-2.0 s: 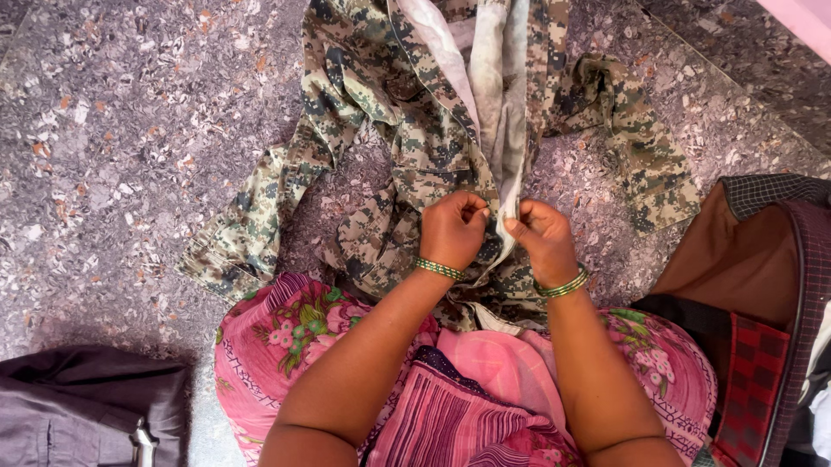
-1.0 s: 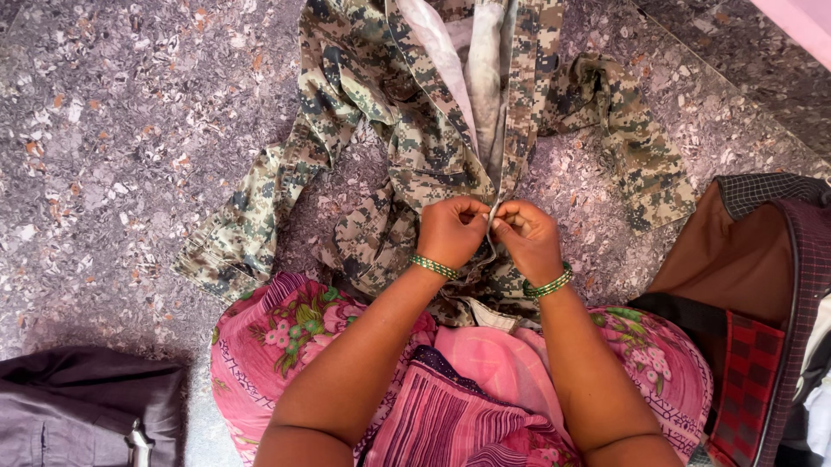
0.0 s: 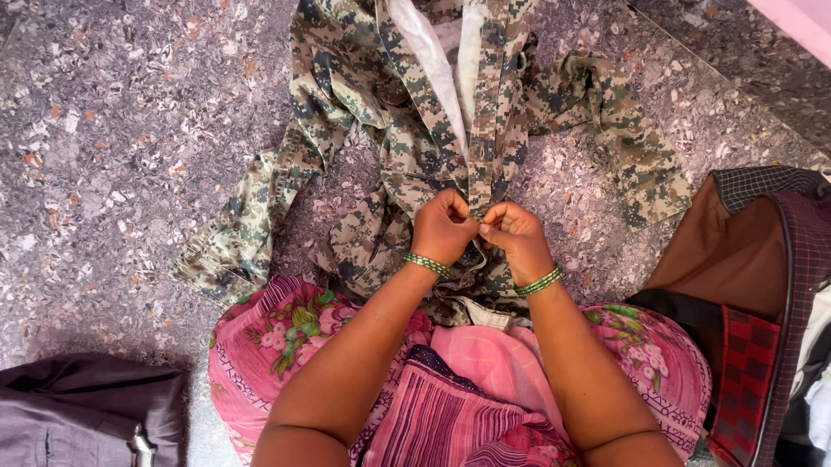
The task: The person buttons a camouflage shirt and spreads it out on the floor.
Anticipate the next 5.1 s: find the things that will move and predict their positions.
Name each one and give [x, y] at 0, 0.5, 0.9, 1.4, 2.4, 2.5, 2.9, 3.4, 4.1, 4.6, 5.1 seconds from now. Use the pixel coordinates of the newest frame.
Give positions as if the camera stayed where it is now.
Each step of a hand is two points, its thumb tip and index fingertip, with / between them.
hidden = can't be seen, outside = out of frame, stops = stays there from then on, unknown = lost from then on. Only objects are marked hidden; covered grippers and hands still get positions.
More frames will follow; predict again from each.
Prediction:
camouflage shirt: [441, 143] [441, 140] [441, 140] [450, 152] [452, 158] [452, 158] [453, 159] stops
left hand: [474, 220]/[461, 218] [473, 219]/[460, 212] [476, 222]/[463, 208] [481, 261]/[477, 243] [483, 211]/[476, 190] [483, 213]/[472, 186] [482, 209]/[480, 201] [476, 209]/[474, 203] [479, 212]/[480, 205] [483, 214]/[483, 208] [486, 215]/[486, 209]
right hand: [482, 228]/[485, 221] [486, 222]/[486, 218] [492, 219]/[492, 218] [504, 207]/[518, 199] [490, 213]/[491, 208] [490, 214]/[492, 207] [497, 214]/[496, 208] [514, 216]/[528, 207] [489, 220]/[498, 220] [494, 216]/[503, 216] [497, 219]/[508, 215]

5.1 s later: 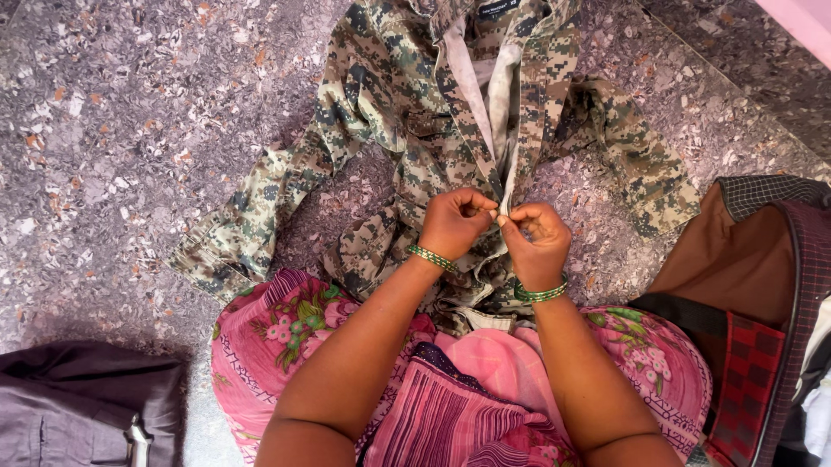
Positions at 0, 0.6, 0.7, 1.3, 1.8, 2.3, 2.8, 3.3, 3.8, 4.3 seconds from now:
left hand: [492, 214]/[492, 209] [490, 214]/[489, 210] [494, 215]/[486, 214] [480, 214]/[470, 219] [482, 216]/[469, 215] [490, 218]/[477, 202] [485, 275]/[482, 265] [474, 208]/[458, 189] [487, 211]/[492, 200] [493, 213]/[488, 202]
right hand: [503, 218]/[514, 215] [498, 219]/[511, 198] [496, 220]/[506, 200] [493, 221]/[491, 213] [493, 224]/[497, 214] [504, 212]/[502, 215] [494, 214]/[509, 201] [487, 219]/[516, 201] [507, 211]/[513, 201] [497, 220]/[502, 208]

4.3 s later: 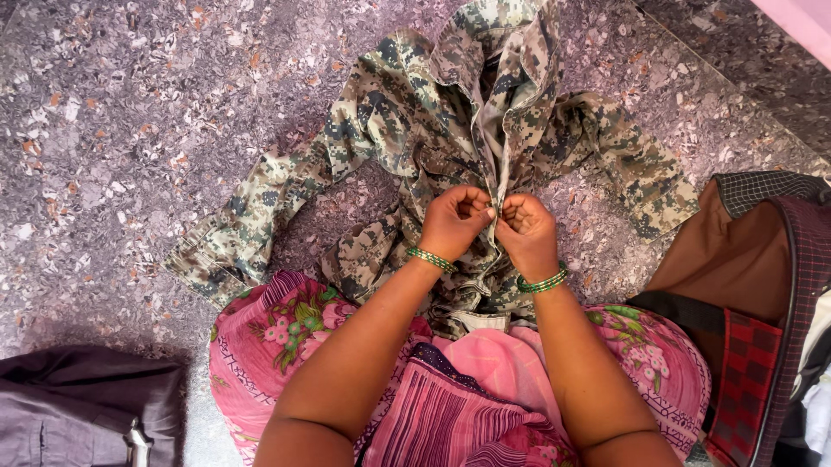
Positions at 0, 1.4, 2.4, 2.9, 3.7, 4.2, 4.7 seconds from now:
left hand: [491, 213]/[485, 202] [489, 215]/[488, 209] [488, 215]/[489, 212] [487, 215]/[485, 212] [483, 215]/[473, 220] [481, 213]/[471, 220] [492, 214]/[477, 198]

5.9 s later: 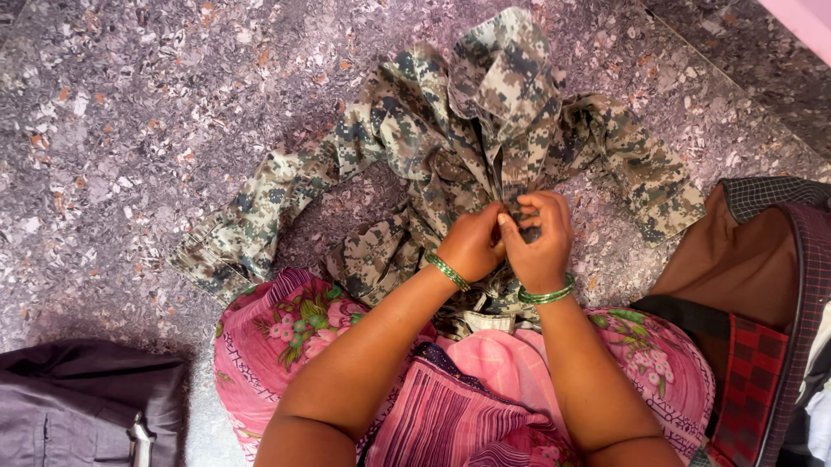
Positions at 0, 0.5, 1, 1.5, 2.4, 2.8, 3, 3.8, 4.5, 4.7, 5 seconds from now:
left hand: [508, 233]/[500, 220] [502, 235]/[503, 220] [493, 205]/[477, 174] [491, 211]/[477, 203] [491, 201]/[486, 200] [501, 220]/[494, 221] [506, 223]/[499, 226] [524, 251]/[515, 260] stops
right hand: [506, 215]/[526, 200] [505, 220]/[507, 201] [519, 230]/[505, 209] [510, 238]/[495, 220] [561, 202]/[565, 195] [603, 219]/[612, 213] [595, 232]/[602, 200] [560, 265]/[591, 240] [535, 265]/[564, 267] [543, 272]/[562, 269] [536, 261]/[552, 251]

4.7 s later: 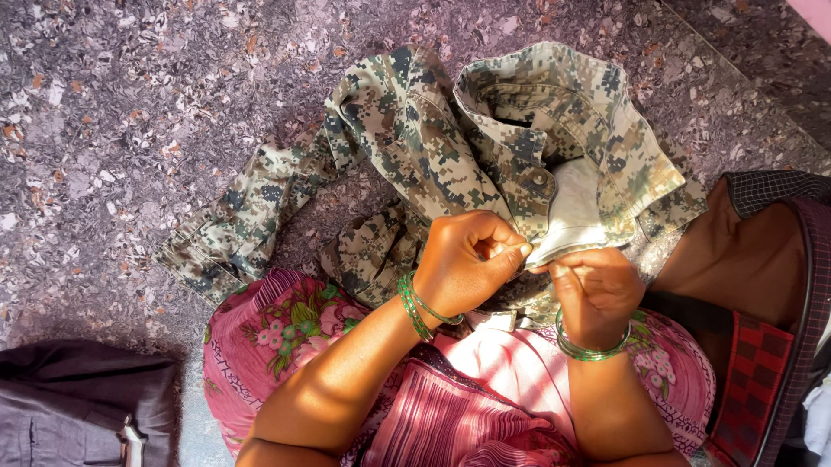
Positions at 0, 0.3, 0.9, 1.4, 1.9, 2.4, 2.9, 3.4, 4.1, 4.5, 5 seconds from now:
camouflage shirt: [480, 182] [478, 181] [466, 179] [464, 177] [465, 177] [468, 174] [466, 175] [464, 173] [465, 168] [468, 190] [476, 155]
left hand: [523, 250]/[517, 249] [526, 251]/[518, 249] [513, 230]/[506, 229] [513, 229]/[498, 211] [509, 232]/[495, 205] [512, 232]/[499, 209] [505, 225]/[495, 198] [508, 229]/[499, 204] [509, 218]/[498, 189] [375, 119]/[337, 88] [297, 73]/[298, 58]
right hand: [547, 266]/[566, 263] [538, 254]/[555, 243] [520, 237]/[530, 233] [532, 237]/[533, 227] [527, 235]/[529, 229] [530, 232]/[529, 226] [520, 230]/[525, 227] [529, 229]/[532, 224] [529, 225]/[532, 220] [638, 158]/[668, 142] [688, 114]/[688, 106]

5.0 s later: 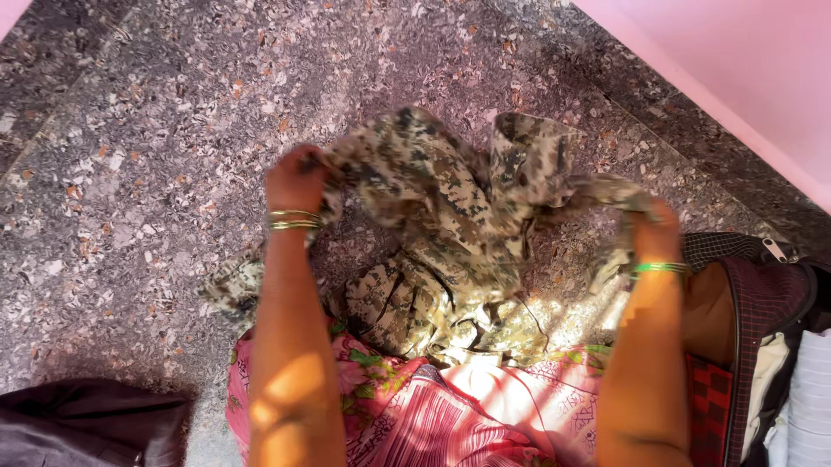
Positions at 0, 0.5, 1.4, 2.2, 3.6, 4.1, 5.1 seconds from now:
camouflage shirt: [461, 233] [410, 152] [439, 163] [448, 194] [219, 237] [414, 132] [455, 200]
left hand: [317, 165]/[319, 154] [210, 44]/outside [359, 289]/[360, 267] [371, 230]/[336, 210] outside [579, 257]/[579, 212] [415, 337]/[416, 291]
right hand: [627, 207]/[626, 201] [717, 107]/[726, 104] [634, 258]/[635, 249] [542, 252]/[578, 226] [405, 332]/[394, 305] [510, 285]/[511, 267] [649, 279]/[640, 263]

